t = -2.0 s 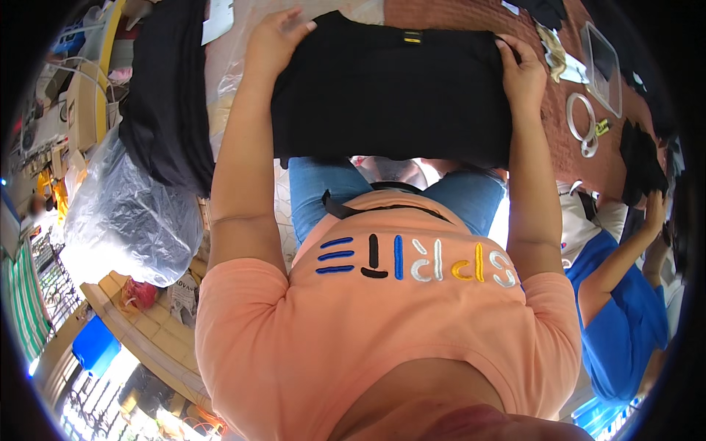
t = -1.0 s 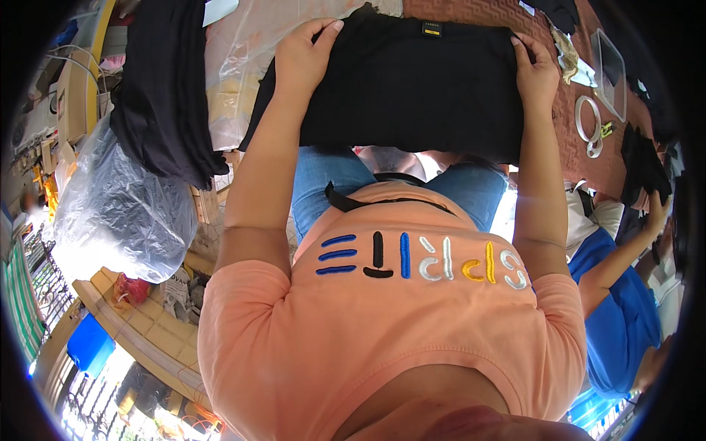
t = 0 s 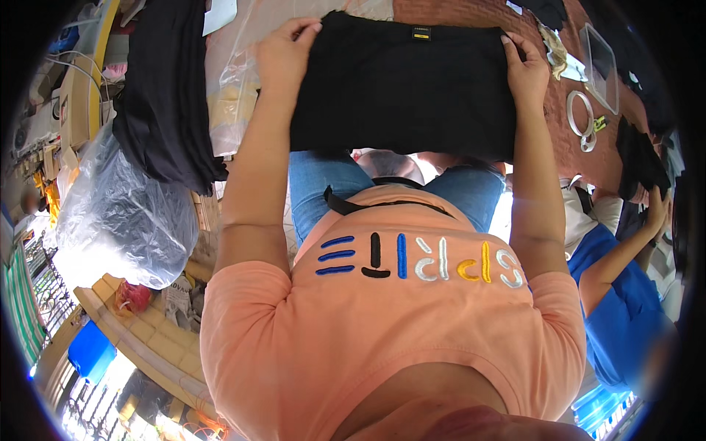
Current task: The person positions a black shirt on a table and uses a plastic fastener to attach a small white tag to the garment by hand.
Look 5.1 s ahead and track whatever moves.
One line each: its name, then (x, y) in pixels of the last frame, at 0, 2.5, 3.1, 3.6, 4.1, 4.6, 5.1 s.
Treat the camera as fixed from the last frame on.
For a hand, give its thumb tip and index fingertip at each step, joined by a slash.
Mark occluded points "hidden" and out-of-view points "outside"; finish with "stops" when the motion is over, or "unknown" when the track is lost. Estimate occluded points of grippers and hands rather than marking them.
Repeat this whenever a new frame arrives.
black shirt with yellow neck label: (399, 90) (407, 100) (402, 96) (417, 93) (413, 93) (406, 86) (400, 80)
left hand: (322, 25)/(313, 20) outside (300, 4)/(288, 4) (474, 66)/(479, 44) (483, 67)/(483, 31) outside outside

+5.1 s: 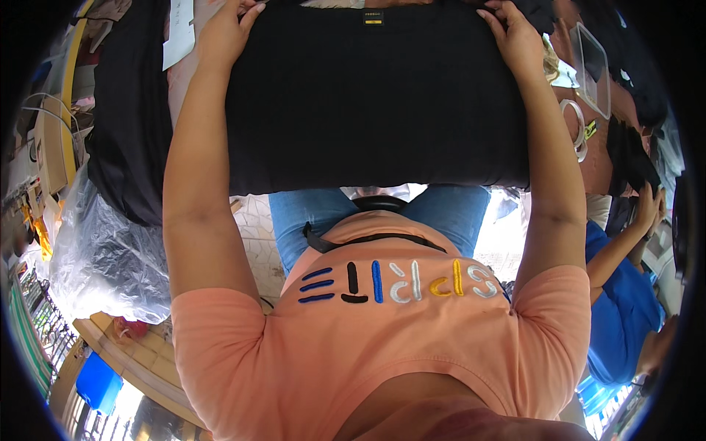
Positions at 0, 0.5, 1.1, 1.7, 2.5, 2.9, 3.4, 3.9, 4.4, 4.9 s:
black shirt with yellow neck label: (375, 101) (375, 103) (368, 101) (376, 103) (359, 103) (373, 102) (387, 112) (374, 88) (386, 103) (381, 104)
left hand: (256, 8)/(247, 9) (267, 7)/(253, 5) (255, 1)/(242, 4) (311, 33)/(269, 10) (243, 104)/(222, 83) (250, 44)/(237, 39) (107, 52)/(94, 57) outside (255, 9)/(246, 1) (368, 8)/outside
right hand: (489, 13)/(497, 10) (432, 52)/(443, 10) unknown

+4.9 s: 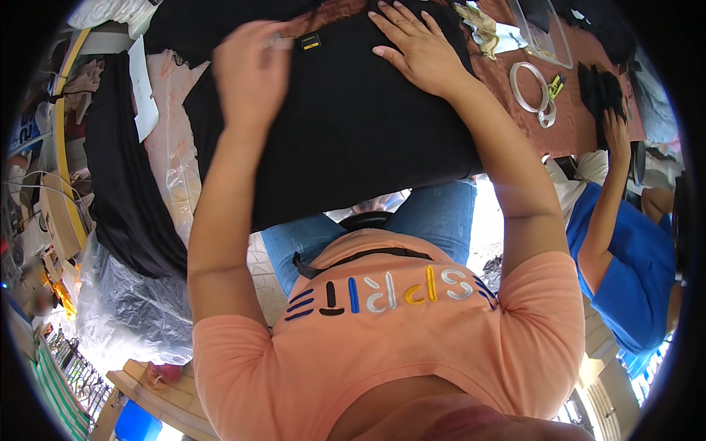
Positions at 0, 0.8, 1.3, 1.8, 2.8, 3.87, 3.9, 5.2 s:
white notched paper template: (142, 90) (142, 90) (142, 90) (142, 90) (142, 90) (142, 90) (142, 90) (126, 121)
left hand: (284, 46)/(279, 27) (341, 71)/(337, 41) (280, 88)/(249, 61) (288, 82)/(249, 52) (266, 78)/(215, 57) (249, 109)/(232, 84) (237, 117)/(221, 93) (130, 130)/(132, 122)
right hand: (378, 51)/(379, 12) (423, 37)/(437, 2) (312, 32)/(295, 11) (237, 25)/(231, 16) (377, 50)/(383, 10) (514, 86)/(512, 65) (510, 90)/(509, 68) (463, 84)/(451, 44)

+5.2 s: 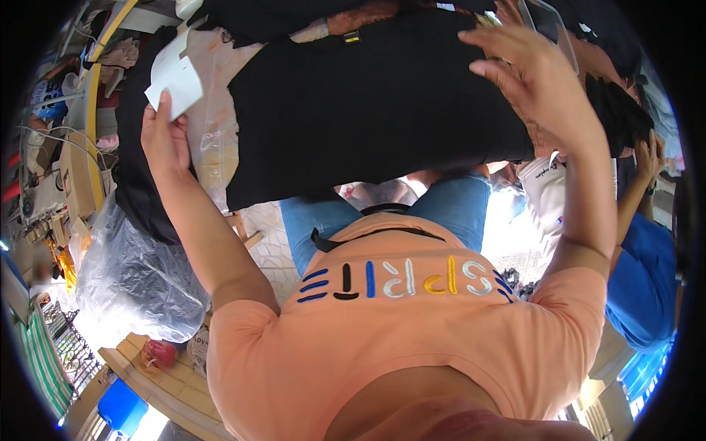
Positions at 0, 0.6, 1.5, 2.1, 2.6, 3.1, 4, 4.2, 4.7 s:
white notched paper template: (174, 79) (417, 95) (406, 79) (403, 76) (403, 73) stops
left hand: (176, 87)/(178, 83) (410, 164)/(391, 104) (414, 164)/(407, 121) (413, 155)/(403, 114) (405, 157)/(400, 119) (401, 155)/(397, 119) stops
right hand: (479, 71)/(469, 39) (446, 53)/(473, 14) (416, 64)/(413, 40) (416, 64)/(414, 38) unknown

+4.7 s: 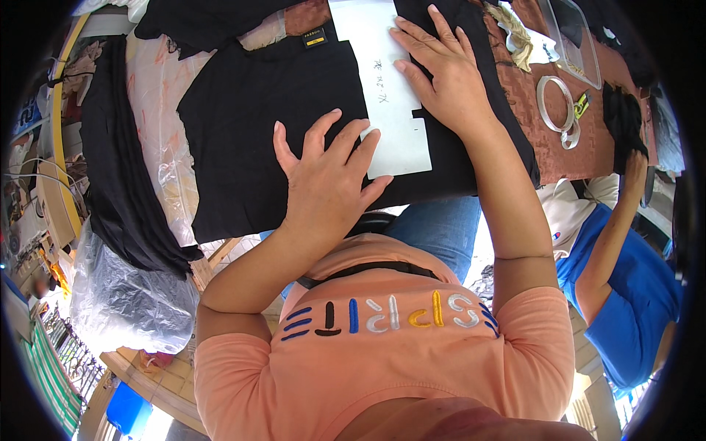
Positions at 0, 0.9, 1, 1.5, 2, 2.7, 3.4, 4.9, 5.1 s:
white notched paper template: (385, 82) (385, 81) (385, 81) (384, 77) (380, 72) (383, 80) (382, 80) (361, 77) (373, 74)

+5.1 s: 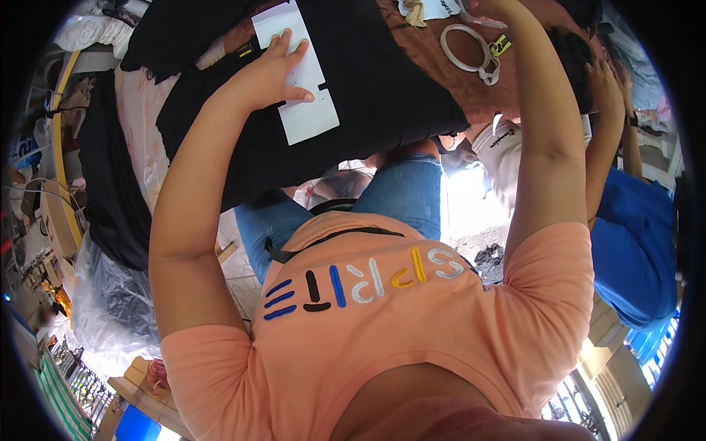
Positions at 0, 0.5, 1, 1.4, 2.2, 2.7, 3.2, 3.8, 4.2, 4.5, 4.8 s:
white notched paper template: (296, 72) (296, 72) (297, 71) (301, 70) (302, 77) (302, 83) (301, 83) (309, 79) (306, 82) (302, 81) (296, 71)
right hand: (477, 14)/(482, 11) (470, 10)/(476, 10) outside/(476, 3) (478, 6)/(474, 5) (353, 131)/(351, 124) (335, 134)/(331, 126) (332, 133)/(330, 126) (339, 109)/(336, 103) (342, 89)/(341, 83) (343, 145)/(340, 141) (335, 131)/(332, 124)

